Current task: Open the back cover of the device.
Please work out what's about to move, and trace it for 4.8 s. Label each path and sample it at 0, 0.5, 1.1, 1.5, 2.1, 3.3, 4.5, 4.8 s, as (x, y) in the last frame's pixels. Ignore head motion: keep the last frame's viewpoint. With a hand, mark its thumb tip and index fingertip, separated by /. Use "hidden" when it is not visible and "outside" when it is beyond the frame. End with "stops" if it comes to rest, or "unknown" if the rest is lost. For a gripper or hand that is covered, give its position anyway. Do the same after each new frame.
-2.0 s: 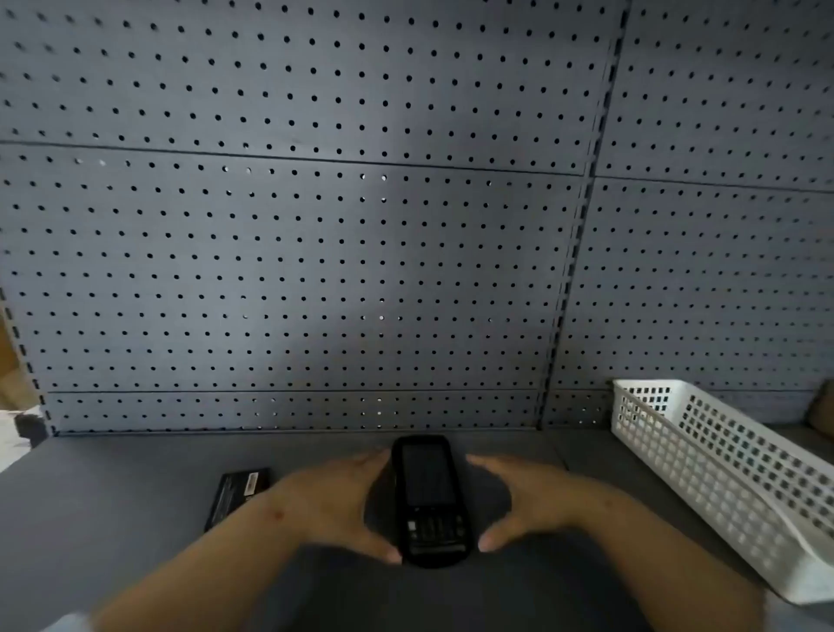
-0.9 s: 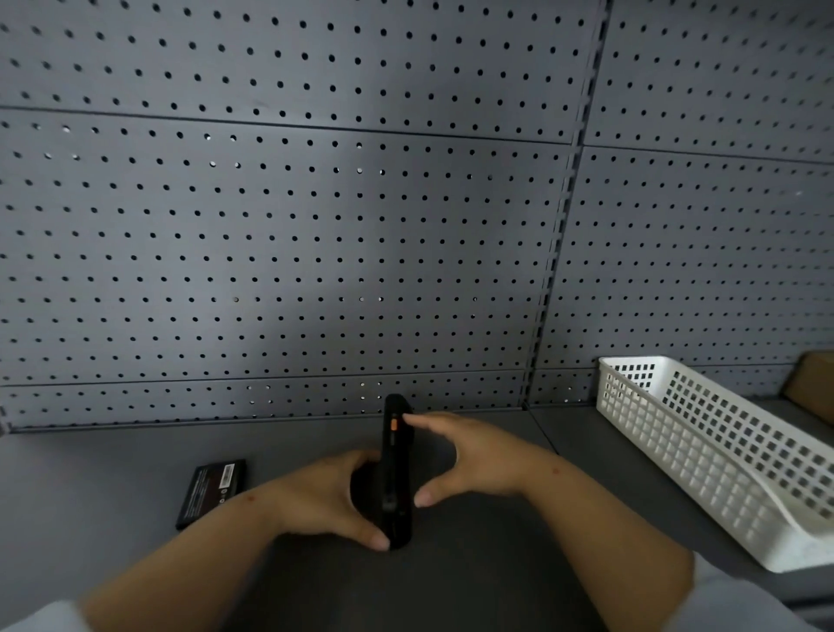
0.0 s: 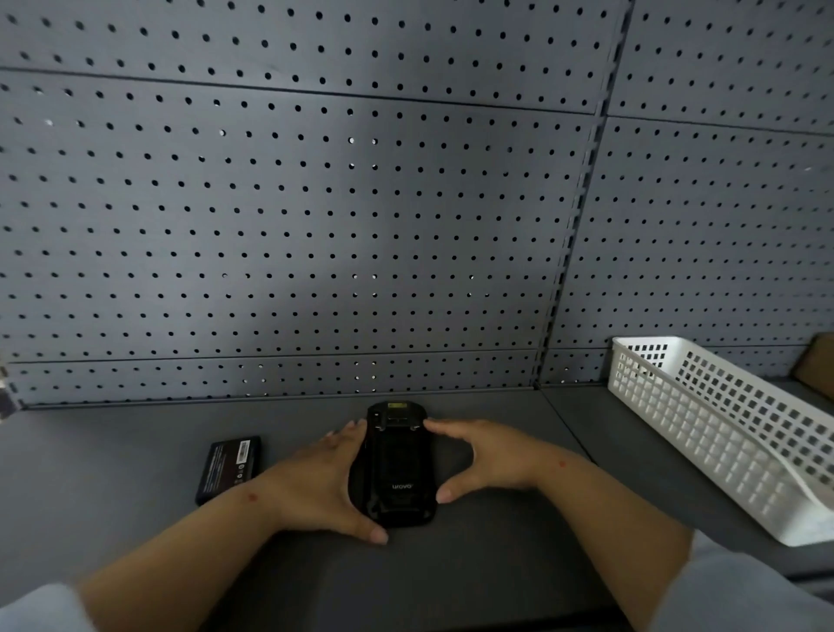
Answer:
left hand: (388, 541)/(370, 407) (401, 518)/(380, 401) (403, 516)/(381, 405) (402, 517)/(380, 405) (401, 517)/(381, 405) (382, 413)/(396, 393) (385, 409)/(404, 391) (386, 411)/(403, 392)
right hand: (433, 497)/(420, 413) (428, 420)/(417, 390) (431, 404)/(423, 399) (420, 394)/(428, 409) (425, 396)/(428, 406) (410, 490)/(427, 408) stops

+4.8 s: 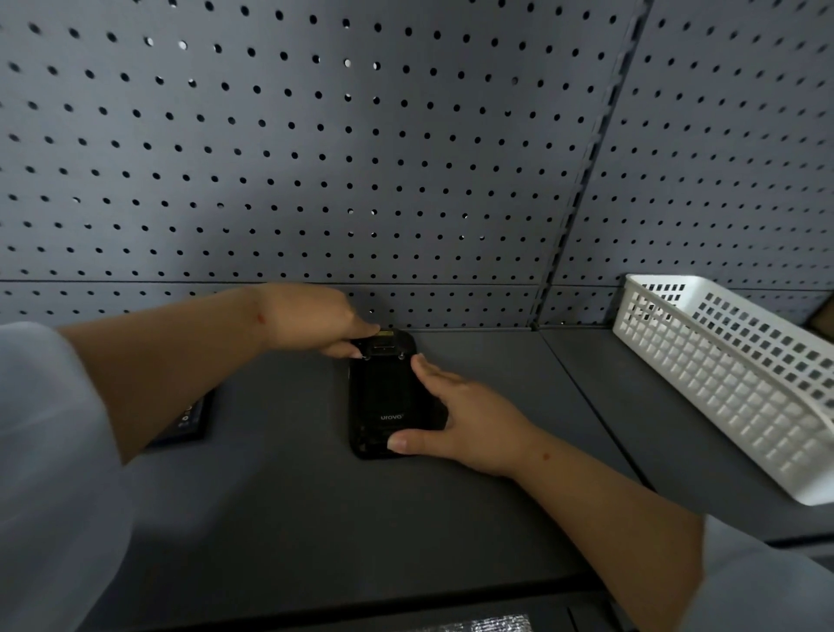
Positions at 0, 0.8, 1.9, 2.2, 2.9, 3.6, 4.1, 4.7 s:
left hand: (363, 349)/(383, 329) (360, 349)/(380, 330) (360, 350)/(387, 334) (360, 351)/(387, 332) (362, 347)/(387, 333) (378, 361)/(379, 323) (399, 467)/(352, 345) (397, 464)/(355, 346)
right hand: (384, 439)/(408, 346) (383, 438)/(407, 346) (384, 440)/(408, 345) (384, 440)/(408, 345) (383, 439)/(407, 345) (384, 424)/(403, 346) (384, 366)/(380, 343) (370, 342)/(389, 348)

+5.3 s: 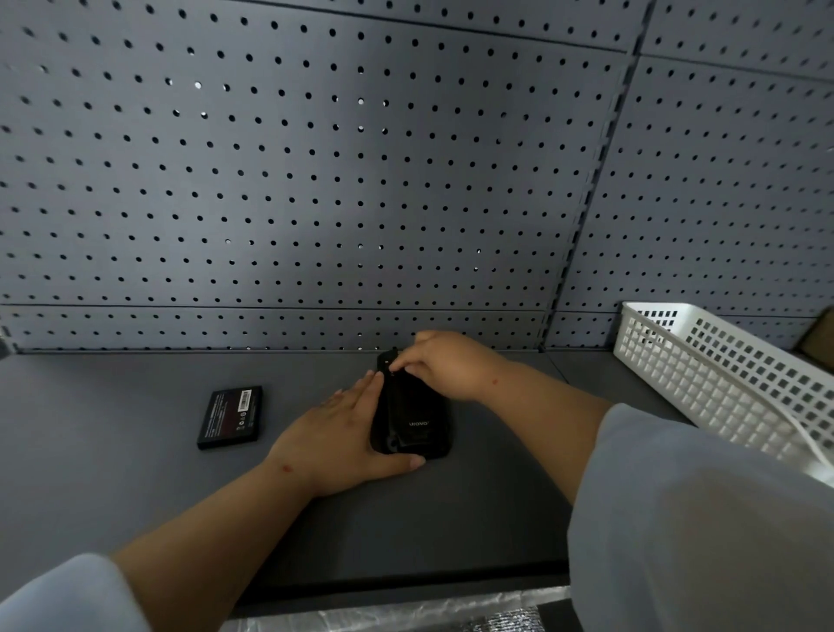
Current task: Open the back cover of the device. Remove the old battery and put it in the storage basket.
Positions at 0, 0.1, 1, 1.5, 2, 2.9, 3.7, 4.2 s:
black back cover: (416, 407) (416, 407) (416, 407) (416, 407) (416, 407) (416, 407) (416, 405) (499, 372)
left hand: (424, 465)/(386, 363) (424, 463)/(388, 362) (384, 366)/(399, 341) (390, 363)/(394, 347) (389, 370)/(383, 371) (415, 466)/(384, 361) (417, 460)/(386, 358) (423, 472)/(385, 360)
right hand: (404, 366)/(389, 363) (406, 363)/(389, 357) (420, 362)/(414, 338) (420, 363)/(414, 339) (421, 363)/(413, 339) (410, 365)/(403, 370) (406, 354)/(419, 366) (487, 334)/(481, 337)

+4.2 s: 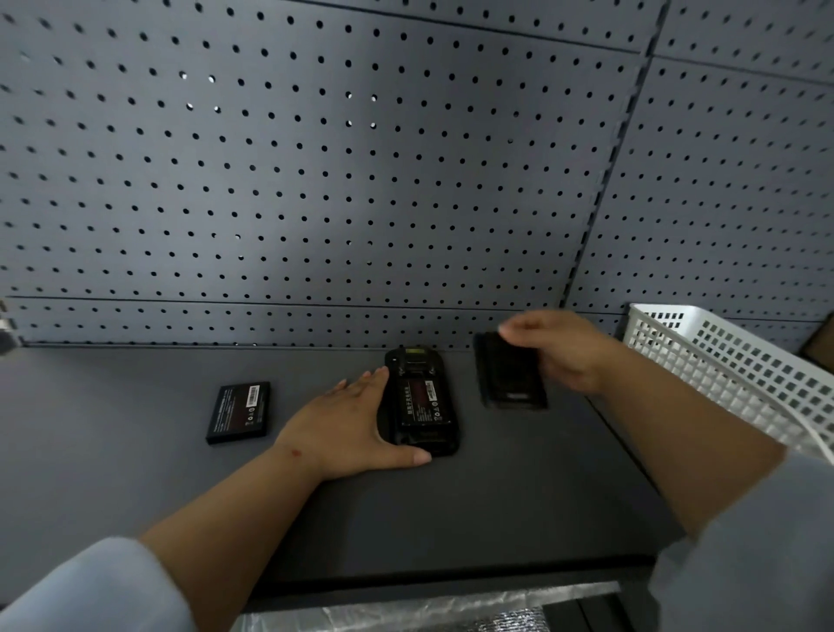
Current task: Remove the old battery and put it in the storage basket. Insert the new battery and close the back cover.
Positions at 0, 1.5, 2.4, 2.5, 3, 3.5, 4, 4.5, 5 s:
black back cover: (509, 370) (562, 422) stops
old black battery with label: (422, 400) (423, 381) (475, 351) (505, 336) (742, 313) (800, 368) (734, 400) (726, 410) (726, 410)
left hand: (434, 469)/(394, 358) (426, 461)/(390, 371) (443, 452)/(402, 352) (472, 434)/(420, 334) (630, 402)/(548, 306) (721, 412)/(620, 324) (658, 400)/(585, 324) (594, 392)/(520, 323) (432, 418)/(391, 354)
right hand: (496, 332)/(491, 335) (421, 375)/(424, 372) (463, 364)/(485, 339) (496, 349)/(516, 322) (732, 327)/(748, 316) (792, 379)/(814, 392) (742, 399)/(750, 402) (731, 335)/(753, 322) (465, 420)/(476, 352)

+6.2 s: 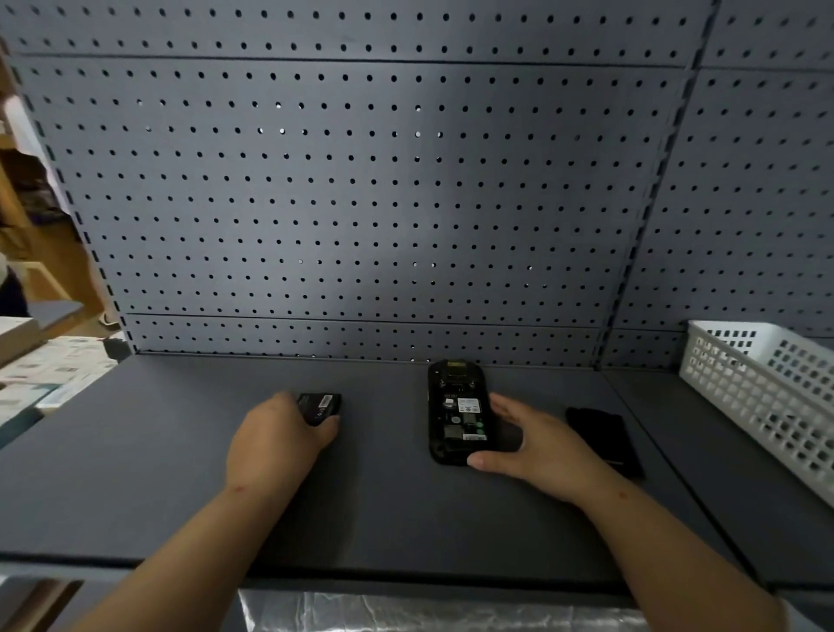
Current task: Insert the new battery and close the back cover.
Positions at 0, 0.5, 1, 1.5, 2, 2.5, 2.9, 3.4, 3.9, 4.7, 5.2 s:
black back cover: (605, 442) (605, 442) (605, 442) (605, 442) (605, 442) (605, 442) (605, 442) (605, 442) (605, 442) (555, 404) (464, 399)
new black battery with label: (314, 410) (463, 397) (459, 400) (459, 411) (458, 413) (460, 414) (460, 413) (460, 414) (460, 411) (461, 412) hidden
left hand: (335, 410)/(303, 416) (486, 400)/(463, 404) (492, 391)/(466, 406) (458, 391)/(465, 395) (456, 434)/(457, 393) (446, 430)/(457, 393) (448, 432)/(463, 404) (447, 418)/(458, 427) (450, 420)/(463, 421) (465, 468)/(436, 376) (467, 461)/(437, 358)
right hand: (464, 458)/(484, 382) (474, 458)/(480, 386) (470, 419)/(464, 391) (466, 423)/(463, 384) (467, 413)/(465, 383) (476, 417)/(469, 382) (475, 419)/(469, 400) (474, 423)/(473, 429) (486, 414)/(473, 403) (555, 374)/(551, 365) (472, 370)/(466, 362)

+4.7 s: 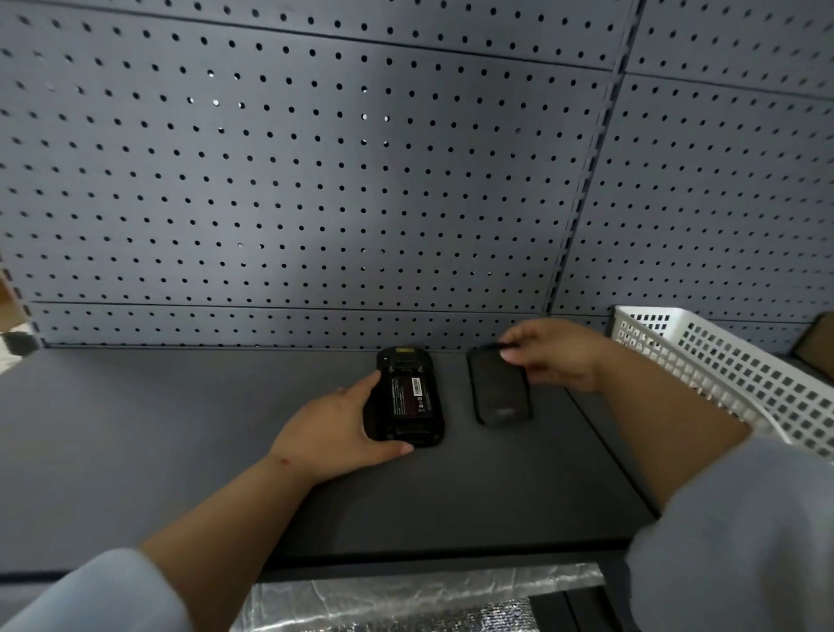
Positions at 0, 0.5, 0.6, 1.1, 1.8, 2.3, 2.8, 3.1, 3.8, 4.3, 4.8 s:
black back cover: (499, 384) (413, 383) (413, 385) (413, 392) (412, 400) stops
left hand: (414, 449)/(385, 362) (416, 442)/(386, 344) (416, 443)/(384, 346) (415, 445)/(390, 353) (416, 442)/(405, 373) (415, 442)/(404, 377) (413, 443)/(404, 376) (416, 446)/(401, 374) (409, 455)/(397, 363) stops
right hand: (499, 357)/(495, 348) (421, 355)/(416, 347) (419, 359)/(412, 351) (414, 366)/(412, 357) (412, 376)/(421, 342) (415, 376)/(416, 358) (414, 378)/(425, 361) (408, 387)/(422, 361) stops

